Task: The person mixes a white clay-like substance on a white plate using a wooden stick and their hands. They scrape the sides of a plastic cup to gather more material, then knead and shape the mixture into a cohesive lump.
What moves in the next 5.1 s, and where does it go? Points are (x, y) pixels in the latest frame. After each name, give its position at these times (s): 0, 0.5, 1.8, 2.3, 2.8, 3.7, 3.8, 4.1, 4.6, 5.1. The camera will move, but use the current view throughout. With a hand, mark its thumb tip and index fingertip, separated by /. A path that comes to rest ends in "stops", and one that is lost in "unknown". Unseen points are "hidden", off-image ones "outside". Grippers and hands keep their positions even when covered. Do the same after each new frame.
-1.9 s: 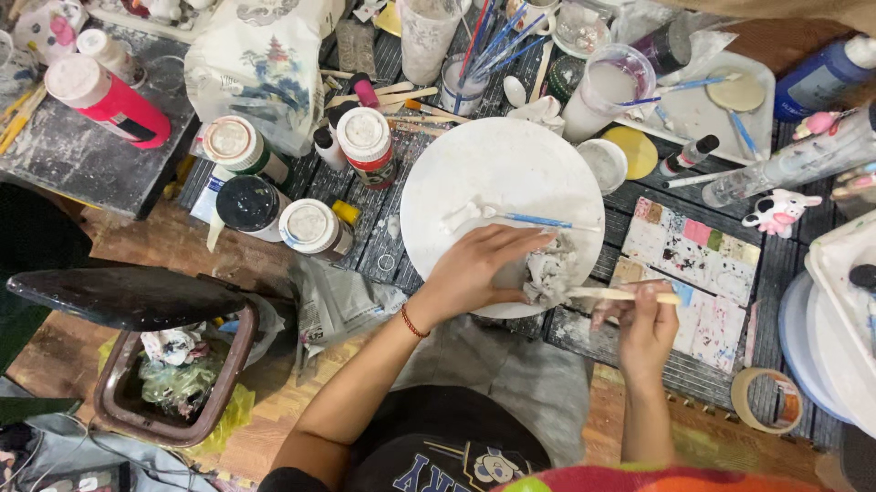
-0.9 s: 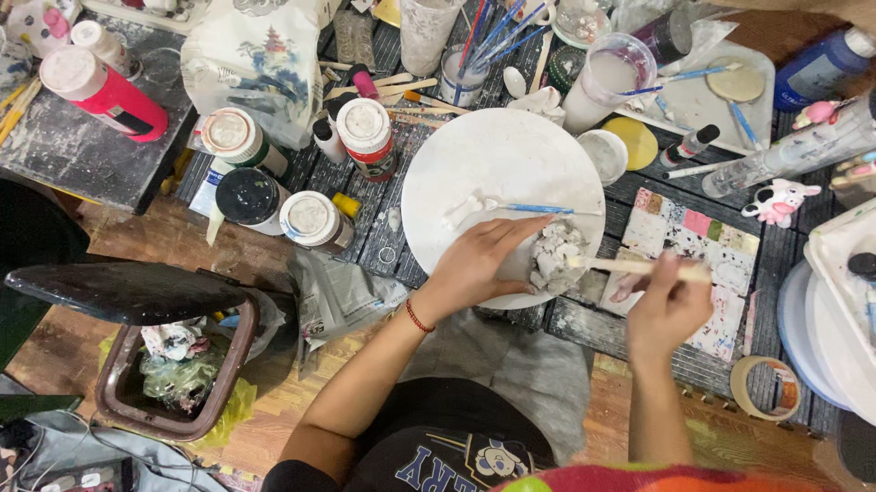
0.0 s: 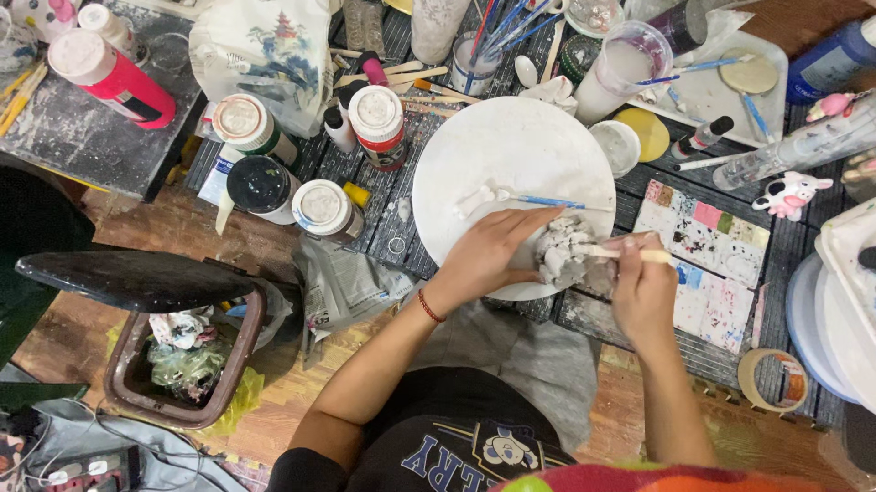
wooden stick: (623, 253) (641, 262) (622, 258) (624, 289) (671, 302) (631, 277) (632, 276) (651, 265) (656, 299) (664, 283)
left hand: (537, 284)/(559, 206) (537, 286)/(554, 205) (536, 283)/(571, 246) (534, 280)/(553, 212) (536, 274)/(560, 206) (537, 275)/(572, 215) (536, 277)/(575, 225) (537, 275)/(577, 238) (535, 275)/(574, 251) (536, 275)/(572, 246)
right hand: (626, 243)/(611, 251) (675, 252)/(642, 264) (647, 249)/(617, 274) (635, 287)/(634, 287) (690, 305)/(686, 307) (671, 275)/(651, 277) (681, 269)/(660, 273) (697, 261)/(685, 263) (676, 302)/(670, 288) (685, 283)/(677, 279)

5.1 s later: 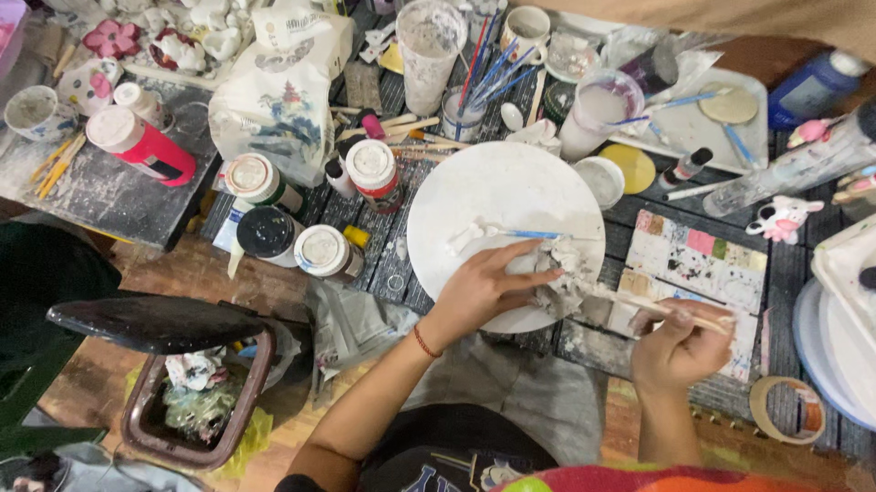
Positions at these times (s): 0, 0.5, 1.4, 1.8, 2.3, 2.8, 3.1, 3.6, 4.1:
wooden stick: (654, 307) (586, 323) (593, 301) (651, 300) (601, 317) (619, 289) (629, 293) (681, 314) (616, 283)
left hand: (529, 304)/(559, 275) (529, 304)/(542, 235) stops
right hand: (674, 307)/(668, 303) (594, 330)/(590, 322) (595, 295)/(586, 292) (681, 291)/(660, 297) (615, 304)/(604, 316) (641, 287)/(626, 290) (650, 287)/(634, 292) (698, 317)/(680, 313) (620, 288)/(613, 280)

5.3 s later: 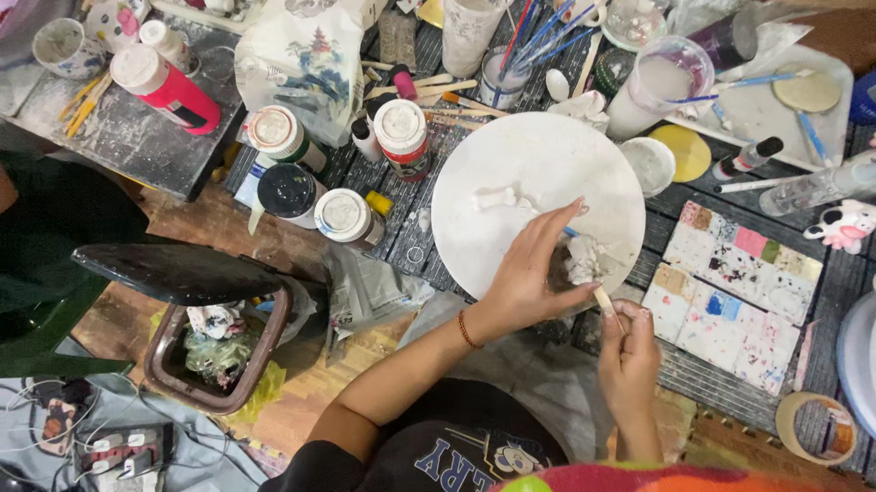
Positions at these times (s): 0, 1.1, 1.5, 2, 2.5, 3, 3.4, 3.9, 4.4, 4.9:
wooden stick: (604, 301) (600, 310) (657, 333) (616, 279) (586, 283) (648, 293) (670, 208) (636, 290) (586, 272) (575, 287)
lump of white clay: (580, 260) (582, 263) (570, 263) (557, 276) (554, 273) (547, 277) (550, 279) (553, 274) (534, 278) (530, 278)
blue-handled sculpting tool: (568, 231) (568, 231) (568, 231) (568, 231) (568, 231) (568, 231) (569, 213) (561, 211) stops
left hand: (594, 290)/(579, 205) (591, 283)/(577, 196) (573, 274)/(583, 208) (556, 355)/(547, 227) (518, 276)/(532, 202) (506, 273)/(528, 213) (480, 253)/(518, 206) (497, 263)/(538, 216) (487, 247)/(538, 205) (477, 222)/(523, 203)
right hand: (609, 317)/(613, 307) (615, 338)/(607, 327) (672, 354)/(651, 356) (627, 308)/(630, 297) (590, 307)/(594, 304) (626, 302)/(634, 302) (620, 229)/(648, 217) (644, 295)/(649, 290) (582, 285)/(585, 281) (578, 290)/(574, 293)

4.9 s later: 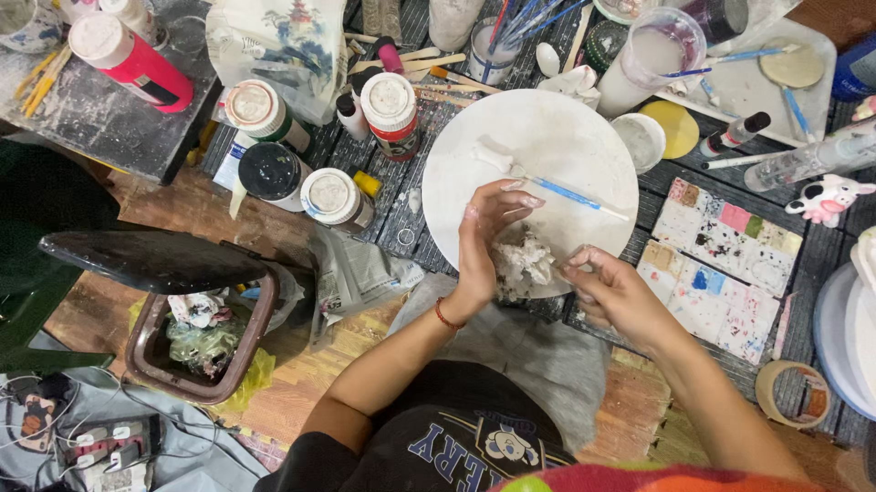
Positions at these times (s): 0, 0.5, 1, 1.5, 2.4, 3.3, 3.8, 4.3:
wooden stick: (568, 269) (564, 273) (565, 269) (555, 277) (555, 274) (572, 275) (605, 288) (596, 233)
lump of white clay: (524, 261) (527, 261) (511, 251) (533, 243) (544, 237) (534, 248) (485, 215) (500, 227)
left hand: (471, 205)/(517, 185) (494, 201)/(519, 183) (463, 190)/(514, 177) (499, 182)/(539, 205) (542, 179)/(557, 204) (538, 187)/(579, 162) (472, 162)/(496, 132) (494, 185)/(515, 130)
right hand: (571, 272)/(567, 276) (573, 280)/(565, 277) (568, 278)/(572, 262) (559, 303)/(559, 278) (564, 298)/(559, 283) (580, 281)/(583, 277) (617, 303)/(613, 296) (617, 237)/(621, 224)

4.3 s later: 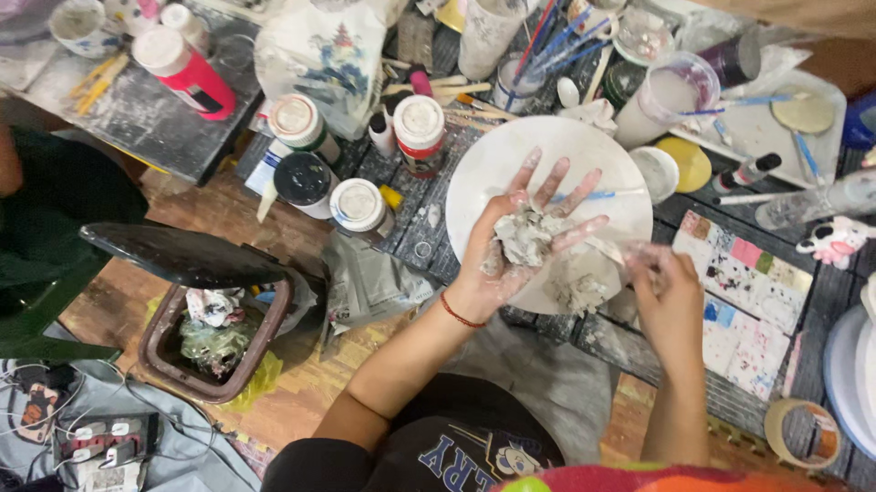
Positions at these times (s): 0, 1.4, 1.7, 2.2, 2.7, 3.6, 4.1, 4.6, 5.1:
wooden stick: (610, 253) (623, 311) (636, 317) (599, 322) (635, 325) (538, 357) (550, 359) (726, 377) (701, 261)
lump of white clay: (527, 236) (542, 259) (546, 265) (546, 265) (545, 259) (530, 315) (536, 317) (549, 317) (560, 299)
left hand: (521, 197)/(542, 149) (536, 222)/(553, 204) (544, 230)/(559, 217) (537, 233)/(553, 222) (529, 234)/(551, 225) (527, 284)/(547, 284) (536, 283)/(554, 284) (544, 276)/(574, 271) (541, 245)/(589, 240)
right hand: (631, 258)/(635, 246) (650, 328)/(665, 324) (663, 336)/(680, 331) (599, 330)/(611, 325) (640, 358)/(648, 351) (524, 376)/(546, 358) (527, 383)/(542, 358) (620, 376)/(657, 371) (568, 294)/(612, 274)

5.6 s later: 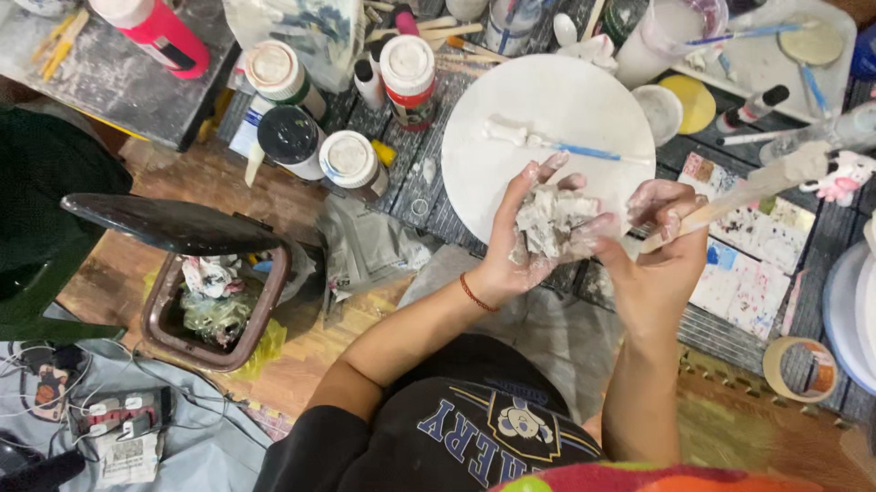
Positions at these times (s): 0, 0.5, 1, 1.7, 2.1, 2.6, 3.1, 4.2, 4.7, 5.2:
wooden stick: (732, 198) (610, 184) (611, 191) (609, 197) (611, 206) (609, 217) (609, 222) (611, 237) (614, 242) (646, 250)
lump of white clay: (554, 220) (479, 174) (488, 172) (509, 233) (511, 246) (504, 248) (503, 249) (511, 251) (507, 245) (486, 225)
left hand: (524, 167)/(564, 161) (444, 126)/(487, 110) (462, 129)/(495, 103) (474, 173)/(550, 130) (472, 189)/(547, 135) (459, 185)/(542, 126) (457, 181)/(542, 127) (467, 185)/(559, 144) (466, 179)/(556, 143) (438, 162)/(533, 115)
right hand: (594, 232)/(655, 227) (620, 196)/(628, 201) (619, 201)/(625, 190) (617, 225)/(642, 221) (618, 234)/(639, 235) (621, 237)/(638, 243) (623, 241)/(636, 242) (627, 254)/(646, 258) (627, 258)/(647, 259) (649, 264)/(675, 265)

